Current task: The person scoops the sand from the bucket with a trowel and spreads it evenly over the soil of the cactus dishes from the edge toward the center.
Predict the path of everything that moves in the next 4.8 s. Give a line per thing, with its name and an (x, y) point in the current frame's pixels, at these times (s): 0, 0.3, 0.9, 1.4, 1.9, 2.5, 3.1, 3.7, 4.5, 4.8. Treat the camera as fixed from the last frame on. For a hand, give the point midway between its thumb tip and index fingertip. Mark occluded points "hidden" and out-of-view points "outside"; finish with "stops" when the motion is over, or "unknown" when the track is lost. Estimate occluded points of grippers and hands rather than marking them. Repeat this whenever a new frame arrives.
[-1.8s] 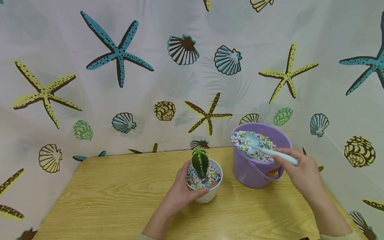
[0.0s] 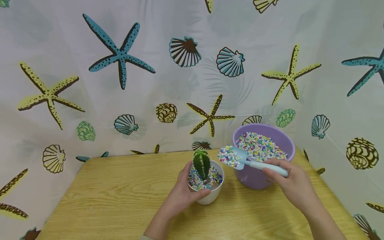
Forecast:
light blue plastic trowel: (247, 163) (245, 165) (242, 170) (240, 172) (237, 174) stops
right hand: (246, 161) (244, 163) (241, 166) (239, 169) (237, 170) stops

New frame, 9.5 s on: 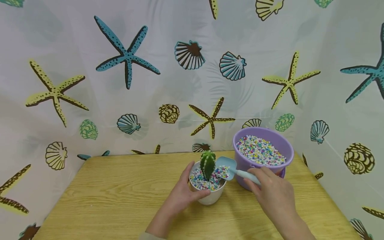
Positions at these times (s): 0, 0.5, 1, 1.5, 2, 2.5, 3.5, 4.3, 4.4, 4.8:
light blue plastic trowel: (236, 171) (236, 170) (235, 170) (235, 170) (234, 169) (234, 168) (235, 168) (241, 163) (243, 162) (251, 158)
right hand: (231, 171) (230, 170) (230, 169) (229, 170) (229, 170) (229, 170) (229, 169) (238, 166) (239, 165) (247, 161)

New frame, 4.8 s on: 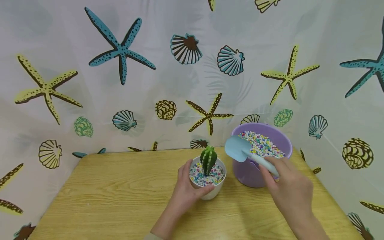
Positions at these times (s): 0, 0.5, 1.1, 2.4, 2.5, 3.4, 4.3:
light blue plastic trowel: (249, 155) (259, 150) (271, 144) (288, 148) (289, 148) (290, 147) (283, 152)
right hand: (245, 158) (255, 153) (267, 147) (279, 144) (280, 143) (281, 138) (271, 145)

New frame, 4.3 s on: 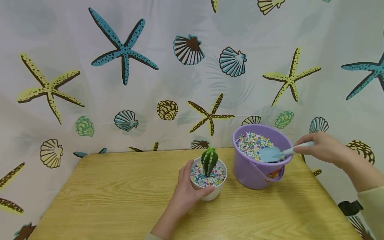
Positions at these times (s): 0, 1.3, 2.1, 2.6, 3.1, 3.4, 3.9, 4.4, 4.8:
light blue plastic trowel: (284, 153) (267, 149) (266, 146) (266, 146) (270, 144) (271, 144) (271, 145) (270, 148) (268, 149)
right hand: (273, 147) (257, 144) (257, 143) (258, 143) (262, 143) (264, 143) (264, 145) (265, 147) (263, 148)

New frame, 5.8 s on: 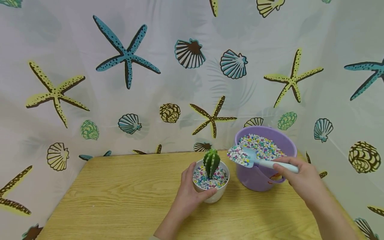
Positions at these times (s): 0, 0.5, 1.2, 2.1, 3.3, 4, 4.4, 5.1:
light blue plastic trowel: (257, 161) (252, 167) (247, 173) (242, 174) (240, 171) stops
right hand: (254, 159) (249, 163) (245, 168) (240, 169) (236, 167) stops

